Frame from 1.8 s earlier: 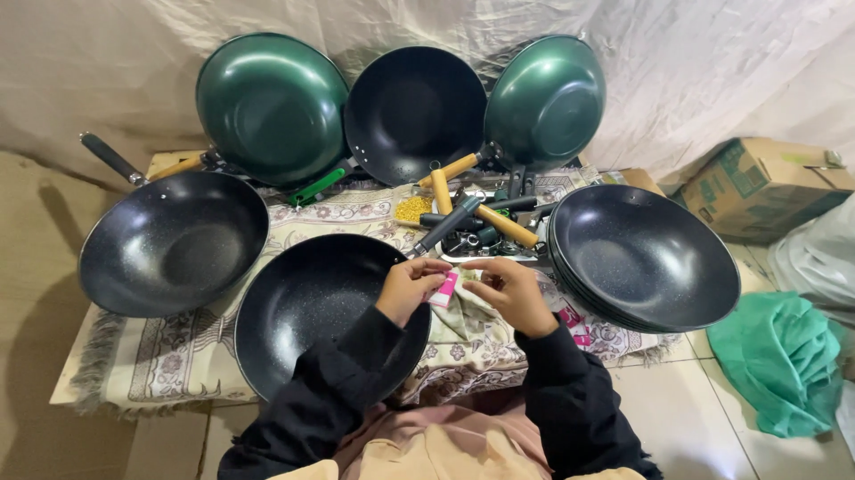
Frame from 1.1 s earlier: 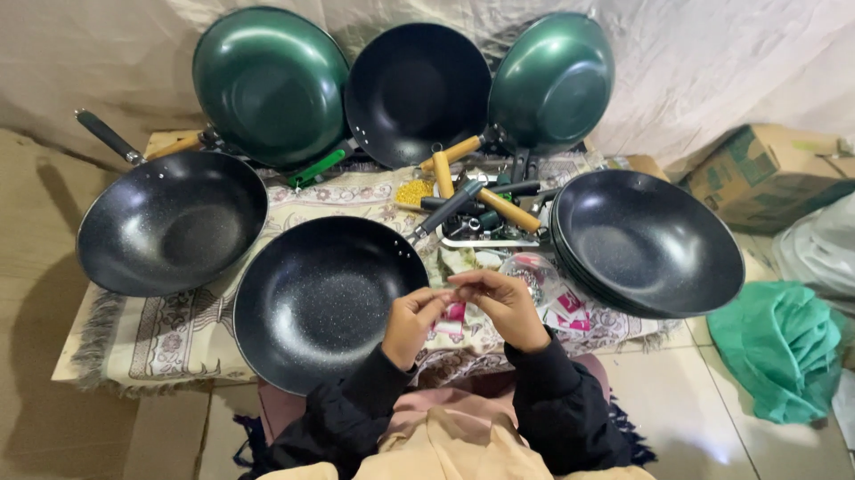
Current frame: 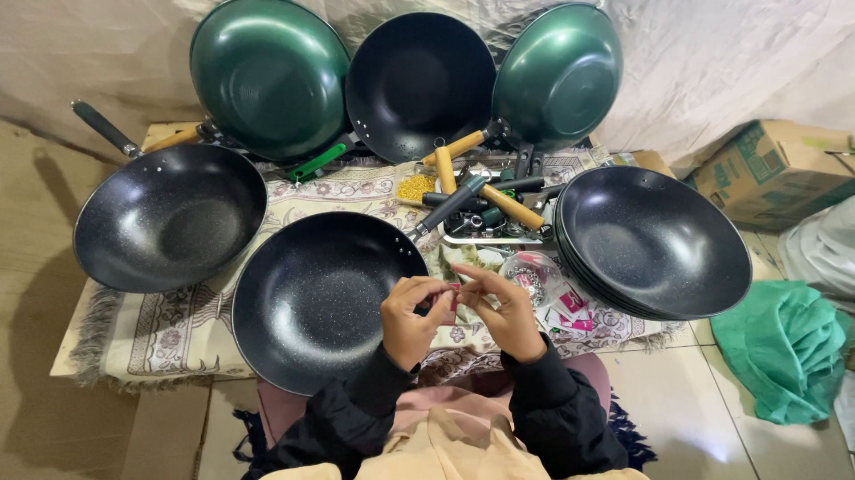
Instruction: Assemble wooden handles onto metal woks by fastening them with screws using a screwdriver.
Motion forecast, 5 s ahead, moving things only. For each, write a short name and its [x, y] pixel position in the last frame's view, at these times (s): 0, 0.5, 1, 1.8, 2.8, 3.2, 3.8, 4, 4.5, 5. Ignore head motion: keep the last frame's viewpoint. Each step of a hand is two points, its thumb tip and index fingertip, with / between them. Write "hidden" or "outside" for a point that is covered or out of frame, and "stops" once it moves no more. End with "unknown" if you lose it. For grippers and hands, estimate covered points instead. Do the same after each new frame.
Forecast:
pink and white hang tag: [450, 304] [452, 307] [461, 301] [457, 301] [452, 296] [451, 294] [451, 293] [450, 293] [434, 285] [433, 290]
left hand: [451, 291]/[451, 289] [452, 291]/[452, 292] [453, 300]/[446, 268] [456, 302]/[445, 269] [445, 292]/[443, 274] [445, 293]/[440, 276] [443, 290]/[433, 282] [443, 289]/[430, 286] [419, 277]/[406, 289] [421, 279]/[415, 295]
right hand: [455, 297]/[453, 264] [456, 293]/[456, 287] [462, 283]/[462, 280] [461, 287]/[462, 284] [453, 291]/[453, 288] [452, 292]/[452, 290] [450, 292]/[451, 287] [450, 292]/[451, 288] [445, 297]/[445, 289] [468, 285]/[449, 276]

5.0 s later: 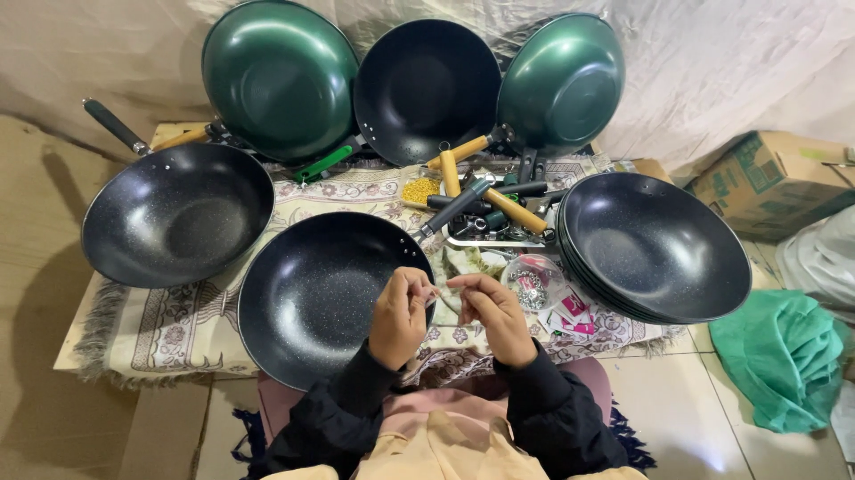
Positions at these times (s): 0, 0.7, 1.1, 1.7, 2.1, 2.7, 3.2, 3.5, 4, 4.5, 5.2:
black speckled wok with dark handle: [335, 301] [335, 301] [335, 306] [326, 311] [317, 325] [314, 354] [315, 360] stops
left hand: [425, 284]/[418, 300] [447, 285]/[436, 296] [451, 328]/[437, 293] [404, 361]/[428, 326] [385, 389]/[416, 350] [430, 375]/[444, 342] [506, 286]/[502, 254] [503, 268]/[503, 247] [505, 265]/[500, 243] [504, 257]/[505, 248] [508, 255]/[506, 255]
right hand: [470, 291]/[452, 281] [450, 295]/[447, 290] [471, 288]/[470, 284] [498, 277]/[495, 276] [523, 264]/[519, 263] [519, 264]/[515, 264] [515, 261]/[514, 259] [518, 255]/[517, 254] [505, 252]/[503, 250] stops

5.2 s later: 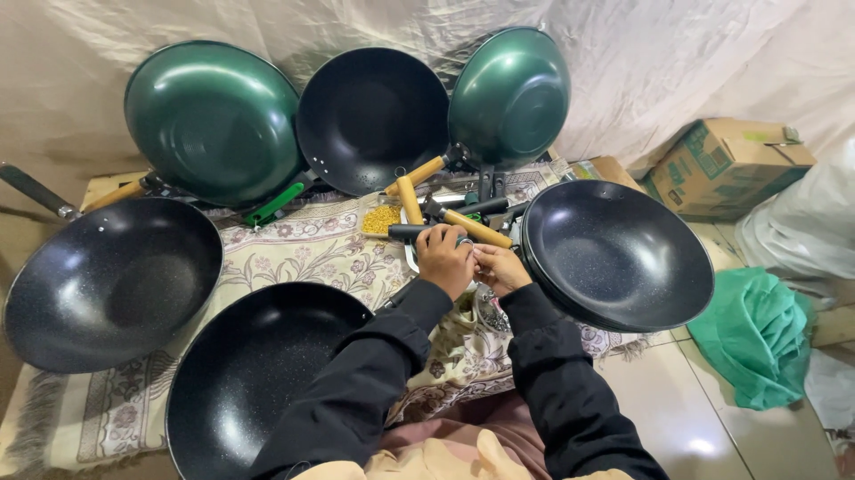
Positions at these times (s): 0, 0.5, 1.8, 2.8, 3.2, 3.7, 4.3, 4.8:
right hand: [470, 250]/[466, 245] [472, 251]/[468, 246] [484, 247]/[483, 239] [476, 249]/[479, 240] [475, 247]/[483, 233] [475, 254]/[482, 233] [475, 259]/[476, 232] [475, 257]/[477, 228]

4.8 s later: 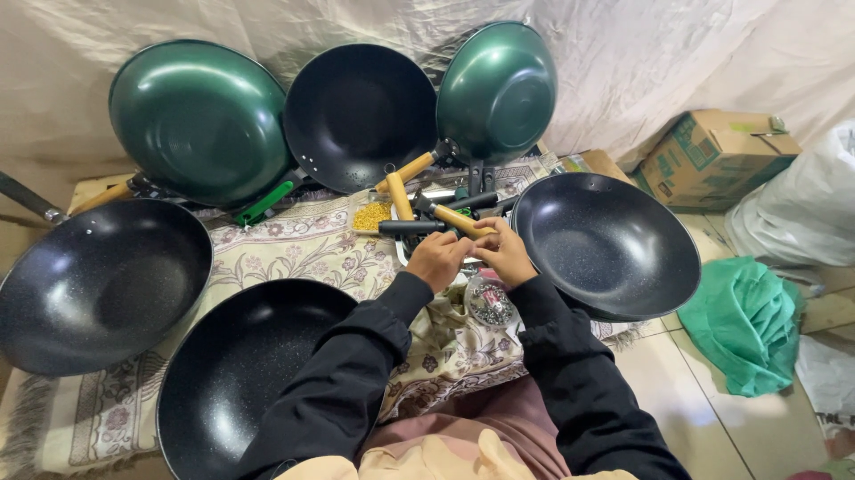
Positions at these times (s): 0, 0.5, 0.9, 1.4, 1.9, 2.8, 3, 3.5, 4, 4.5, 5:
left hand: [469, 247]/[462, 253] [471, 247]/[461, 255] [473, 250]/[465, 256] [467, 252]/[460, 250] [464, 250]/[452, 238] [463, 249]/[456, 241] [463, 248]/[456, 238] [462, 248]/[449, 235] [461, 248]/[449, 235] [460, 247]/[448, 234] [450, 248]/[446, 234]

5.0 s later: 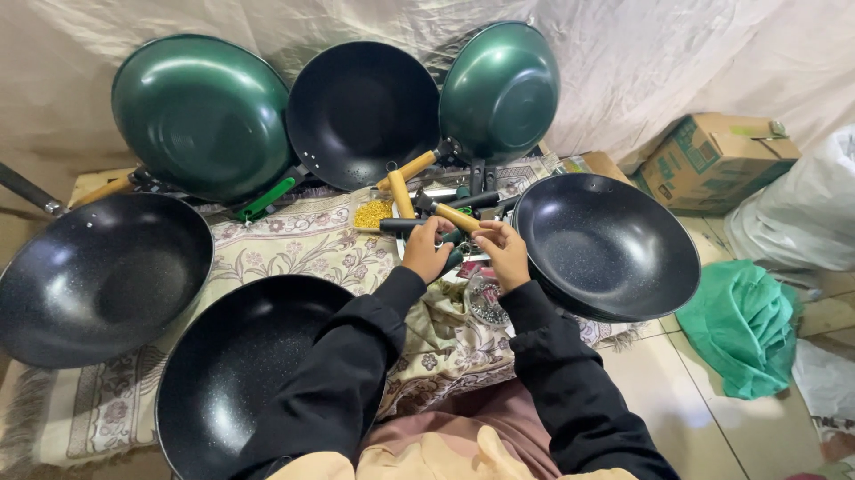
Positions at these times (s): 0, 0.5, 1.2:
stained pale rag: [440, 308] [440, 308] [398, 324]
left hand: [451, 246]/[448, 231] [414, 290]/[409, 268] [395, 297]/[389, 275]
right hand: [474, 239]/[479, 222] [432, 296]/[432, 285] [414, 313]/[408, 304]

